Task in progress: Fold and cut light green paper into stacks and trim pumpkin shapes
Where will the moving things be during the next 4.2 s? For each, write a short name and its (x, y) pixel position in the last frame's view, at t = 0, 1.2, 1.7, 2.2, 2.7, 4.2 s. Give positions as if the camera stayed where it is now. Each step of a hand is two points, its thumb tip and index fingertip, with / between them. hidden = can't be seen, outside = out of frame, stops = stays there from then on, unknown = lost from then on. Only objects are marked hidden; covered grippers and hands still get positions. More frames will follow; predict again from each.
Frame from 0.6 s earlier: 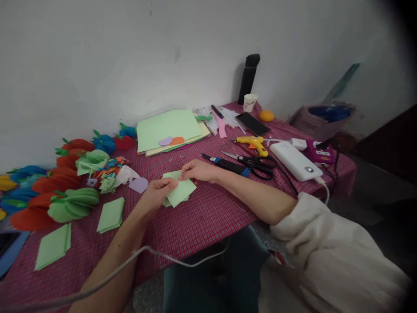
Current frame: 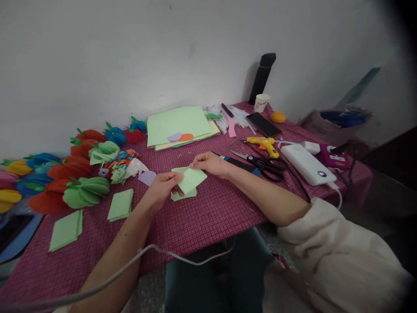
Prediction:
light green paper piece: (192, 180) (193, 175) (188, 190) (187, 189) (191, 189) (172, 165)
left hand: (184, 176)/(186, 183) (177, 173)/(177, 181) (187, 178)/(188, 182) (186, 177)/(186, 182) (181, 174)/(183, 179) (174, 171)/(173, 169)
right hand: (189, 167)/(194, 171) (194, 162)/(198, 165) (187, 175)/(191, 178) (187, 172)/(191, 177) (192, 172)/(194, 175) (189, 167)/(178, 153)

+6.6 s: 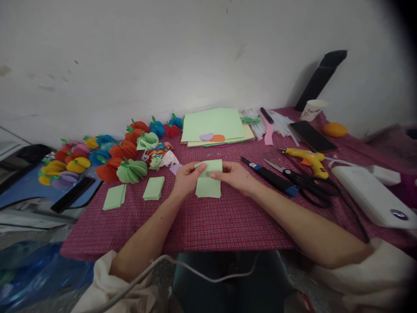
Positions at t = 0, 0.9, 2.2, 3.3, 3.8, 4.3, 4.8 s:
light green paper piece: (209, 168) (207, 164) (217, 157) (207, 162) stops
left hand: (205, 166)/(208, 167) (204, 167)/(202, 176) (200, 164)/(200, 167) (207, 168)/(206, 165) stops
right hand: (213, 173)/(210, 170) (221, 167)/(222, 167) (219, 165)/(219, 168) (224, 162)/(218, 153) (222, 164)/(218, 156) (221, 166)/(216, 163) (218, 170)/(216, 169)

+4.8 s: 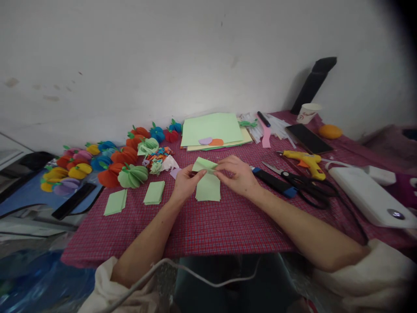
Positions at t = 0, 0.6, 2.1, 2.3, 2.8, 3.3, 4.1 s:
light green paper piece: (205, 165) (207, 163) (217, 185) (217, 185) (217, 188) (217, 187) (229, 171)
left hand: (206, 173)/(206, 170) (208, 172)/(204, 177) (213, 181)/(212, 186) (212, 179)/(212, 186) (211, 180)/(212, 185) (211, 180)/(210, 185) (205, 176)/(206, 181)
right hand: (217, 173)/(215, 172) (216, 172)/(217, 173) (214, 176)/(214, 178) (215, 173)/(216, 178) (215, 175)/(216, 179) (217, 171)/(217, 175) (228, 160)/(230, 162)

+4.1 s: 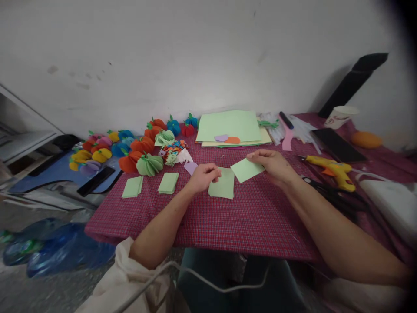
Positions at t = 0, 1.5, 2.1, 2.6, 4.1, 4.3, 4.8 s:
light green paper piece: (247, 170) (236, 186) (230, 170) (189, 169) (167, 182) stops
left hand: (222, 171)/(221, 177) (229, 179)/(225, 186) (222, 169)/(221, 174) (183, 171)/(184, 174) (159, 182)/(159, 179) (160, 182)/(159, 182) (166, 186)/(166, 184)
right hand: (247, 158)/(248, 161) (234, 172)/(234, 176) (231, 171)/(230, 173) (231, 171)/(231, 176) (228, 179)/(228, 182) (228, 179)/(228, 183) (225, 195)/(222, 185)

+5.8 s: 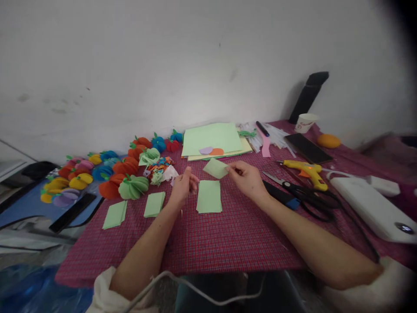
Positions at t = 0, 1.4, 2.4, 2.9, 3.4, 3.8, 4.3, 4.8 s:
light green paper piece: (216, 169) (214, 184) (217, 187) (218, 184) (218, 189) stops
left hand: (190, 169)/(199, 181) (210, 183)/(216, 183) (210, 183)/(215, 174) (210, 185)/(213, 180) (207, 183)/(210, 181) (204, 184)/(209, 184) (203, 184)/(210, 189) (203, 186)/(211, 188)
right hand: (228, 171)/(224, 171) (218, 183)/(213, 185) (226, 183)/(218, 183) (222, 180)/(215, 179) (222, 182)/(216, 179) (224, 183)/(218, 183) (226, 183)/(224, 188) (228, 184)/(222, 189)

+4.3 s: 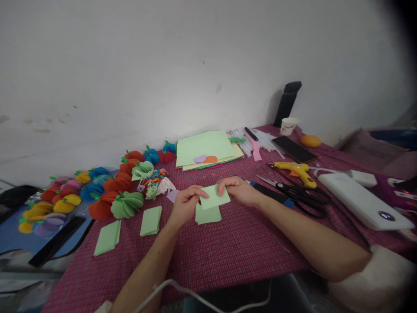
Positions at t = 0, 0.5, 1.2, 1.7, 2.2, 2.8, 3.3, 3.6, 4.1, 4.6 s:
light green paper piece: (214, 196) (214, 197) (214, 200) (214, 205) (213, 205) (213, 207) (213, 207) (213, 207) (215, 207) (216, 194)
left hand: (200, 195)/(207, 198) (200, 196)/(208, 198) (198, 191)/(201, 189) (211, 195)/(210, 201) (210, 194)/(208, 200) (207, 192)/(211, 204) (208, 194)/(212, 204) (210, 195)/(211, 206) (211, 197)/(207, 209) (211, 195)/(211, 205)
right hand: (222, 191)/(221, 196) (225, 192)/(219, 197) (219, 192)/(217, 201) (217, 195)/(219, 202) (214, 192)/(217, 198) (214, 193)/(216, 200) (215, 193)/(216, 199) (214, 194)/(216, 200) (214, 193)/(216, 198) (219, 181)/(220, 187)

